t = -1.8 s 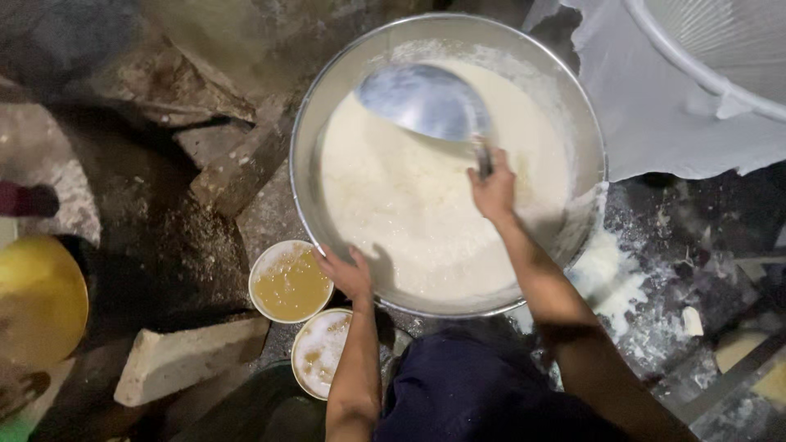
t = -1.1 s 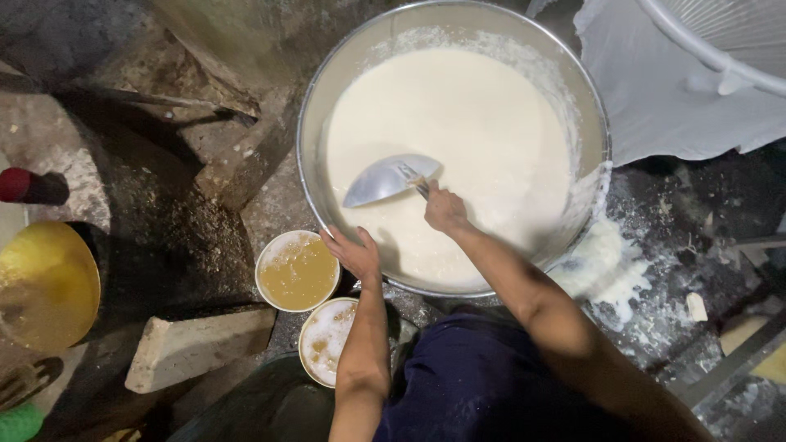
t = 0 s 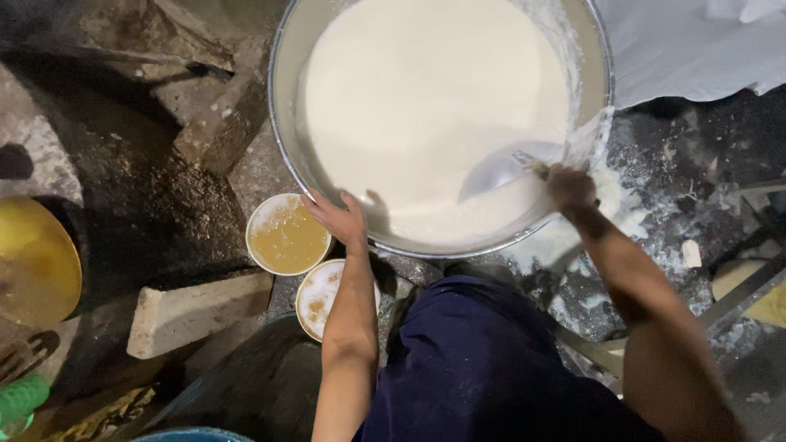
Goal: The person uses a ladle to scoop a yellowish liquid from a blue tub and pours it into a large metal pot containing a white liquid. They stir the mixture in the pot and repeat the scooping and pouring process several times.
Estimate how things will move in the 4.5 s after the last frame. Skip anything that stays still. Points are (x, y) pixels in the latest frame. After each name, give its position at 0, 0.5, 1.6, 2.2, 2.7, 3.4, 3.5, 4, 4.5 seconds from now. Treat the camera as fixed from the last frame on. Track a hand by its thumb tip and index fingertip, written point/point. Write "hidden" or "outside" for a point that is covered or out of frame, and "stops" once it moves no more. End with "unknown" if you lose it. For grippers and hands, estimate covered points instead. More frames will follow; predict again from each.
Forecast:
wide metal ladle with dark handle: (511, 169) (543, 137) (541, 124) (517, 142) (475, 126) (393, 145) (387, 151) (394, 178) (441, 189)
right hand: (547, 171)/(559, 174) (594, 133)/(610, 145) (526, 164)/(533, 168) (506, 180)/(515, 170) (471, 164)/(477, 163) (416, 168)/(421, 160) (414, 171)/(416, 165) (434, 203)/(433, 193) (486, 213)/(485, 205)

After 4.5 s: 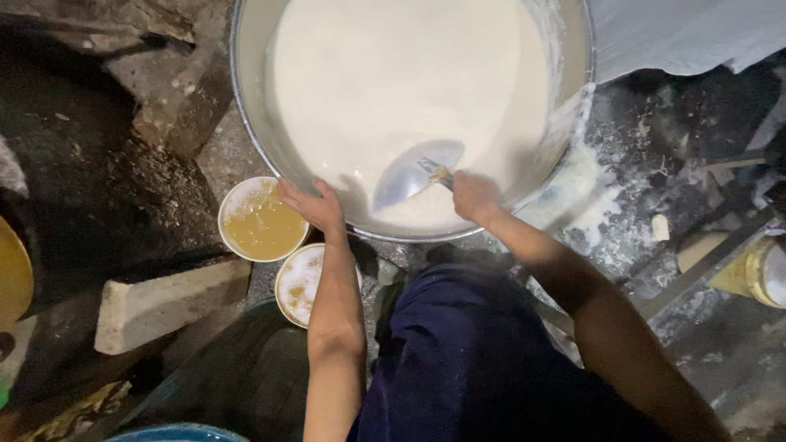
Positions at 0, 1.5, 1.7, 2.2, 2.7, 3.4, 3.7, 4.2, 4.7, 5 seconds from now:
wide metal ladle with dark handle: (418, 172) (614, 147) (659, 149) (558, 74) (550, 81) (525, 129) (504, 125) (455, 102) (389, 99) (356, 115)
left hand: (314, 178)/(274, 174) (317, 194)/(277, 176) (317, 195)/(275, 178) (312, 195)/(272, 178) (312, 200)/(273, 181) (307, 209)/(271, 189) (308, 209)/(270, 188) (313, 205)/(274, 187) stops
right hand: (464, 196)/(462, 187) (745, 164)/(738, 142) (747, 152)/(755, 149) (629, 138)/(639, 129) (539, 133)/(560, 130) (497, 176)/(505, 167) (478, 171)/(479, 166) (447, 155)/(452, 157) (409, 144)/(417, 139) (397, 151)/(404, 139)

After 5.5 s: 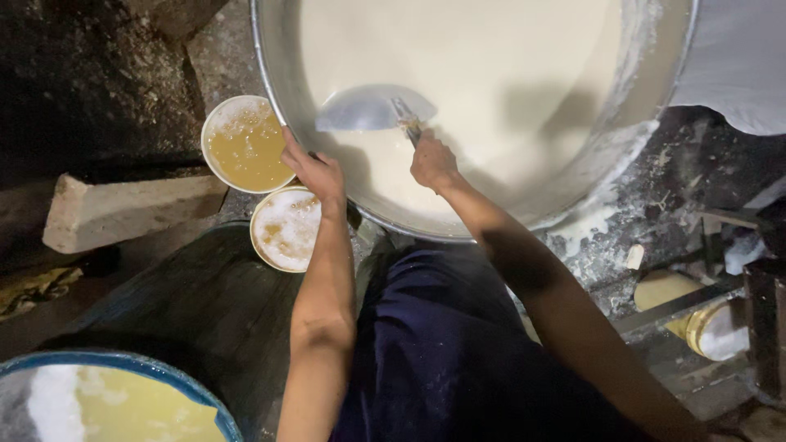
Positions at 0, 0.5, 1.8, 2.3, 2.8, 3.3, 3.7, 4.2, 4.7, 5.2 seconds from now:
wide metal ladle with dark handle: (376, 108) (427, 144) (585, 191) (714, 233) (580, 149) (573, 160) (551, 156) (516, 156) (532, 156) (554, 159)
left hand: (318, 153)/(276, 119) (318, 146)/(276, 111) (325, 134)/(279, 102) (320, 134)/(276, 101) (316, 137)/(273, 106) (313, 143)/(273, 110) stops
right hand: (421, 156)/(427, 139) (469, 187)/(472, 173) (667, 222)/(671, 221) (785, 280)/outside (541, 256)/(539, 259) (526, 251)/(518, 251) (509, 239)/(500, 239) (514, 243)/(511, 240) stops

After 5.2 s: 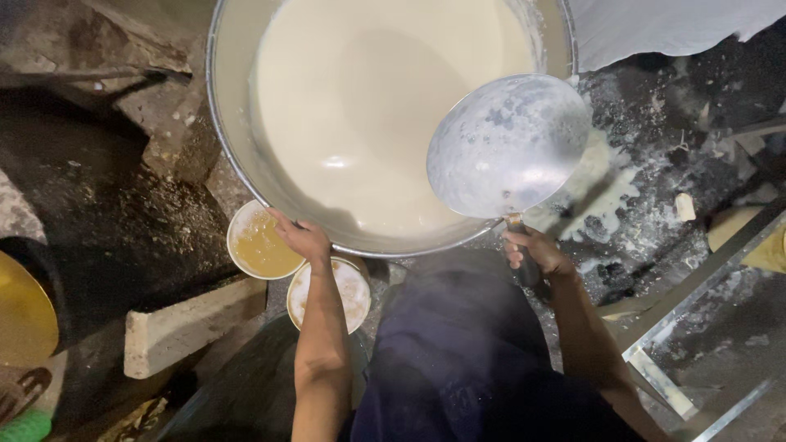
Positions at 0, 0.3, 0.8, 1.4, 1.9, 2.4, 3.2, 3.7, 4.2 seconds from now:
wide metal ladle with dark handle: (508, 150) (513, 150) (514, 150) (513, 149) (516, 148) (497, 139) (211, 155) outside outside
left hand: (300, 221)/(262, 205) (302, 221)/(263, 205) (301, 220)/(262, 206) (299, 220)/(262, 207) (300, 219)/(261, 205) (297, 213)/(263, 201) (339, 431)/(344, 439) outside outside
right hand: (508, 235)/(504, 233) (507, 235)/(508, 235) (504, 234)/(508, 239) (503, 234)/(500, 233) (506, 233)/(507, 234) (502, 234)/(496, 235) (300, 220)/(298, 215) outside/(186, 440) (286, 424)/(291, 416)

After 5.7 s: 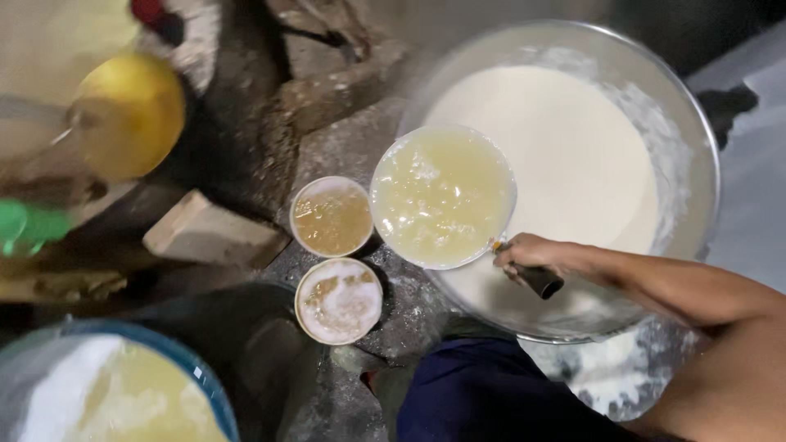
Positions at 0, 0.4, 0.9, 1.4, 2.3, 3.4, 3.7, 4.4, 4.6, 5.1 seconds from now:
wide metal ladle with dark handle: (446, 200) (502, 187) (502, 167) (516, 153) (686, 214) (519, 111) (491, 136) (519, 213) (533, 233) (579, 264)
right hand: (498, 263)/(507, 270) (517, 251)/(522, 256) (491, 226)/(494, 229) (496, 206)/(497, 209) (645, 256)/(652, 265) (521, 165)/(540, 159) (502, 180)/(519, 176) (539, 261)/(551, 253) (559, 280)/(569, 273) (616, 303)/(620, 296)

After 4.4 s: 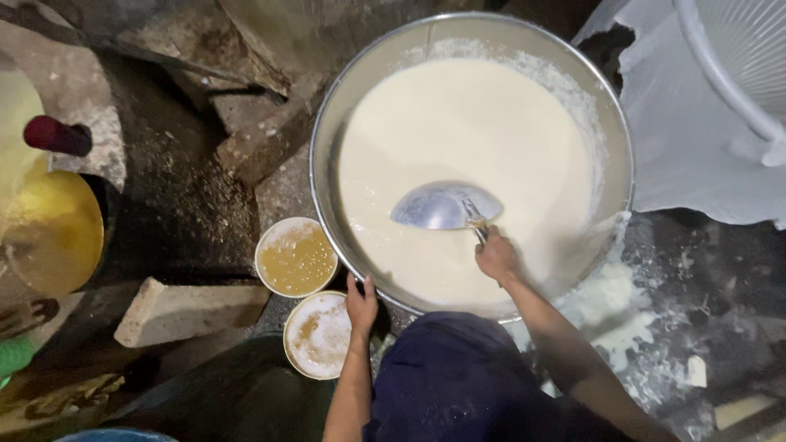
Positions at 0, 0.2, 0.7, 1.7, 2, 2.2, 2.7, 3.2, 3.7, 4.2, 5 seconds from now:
wide metal ladle with dark handle: (450, 206) (469, 220) (520, 236) (559, 176) (569, 166) (574, 185) (563, 219) (523, 217) (466, 201) (418, 213) (446, 259)
right hand: (480, 245)/(490, 234) (504, 257)/(512, 247) (561, 263)/(565, 254) (606, 213)/(605, 205) (563, 215)/(583, 214) (554, 228)/(568, 236) (533, 249)/(538, 250) (501, 250)/(505, 257) (462, 237)/(476, 235) (434, 246)/(439, 236) (478, 288)/(464, 271)

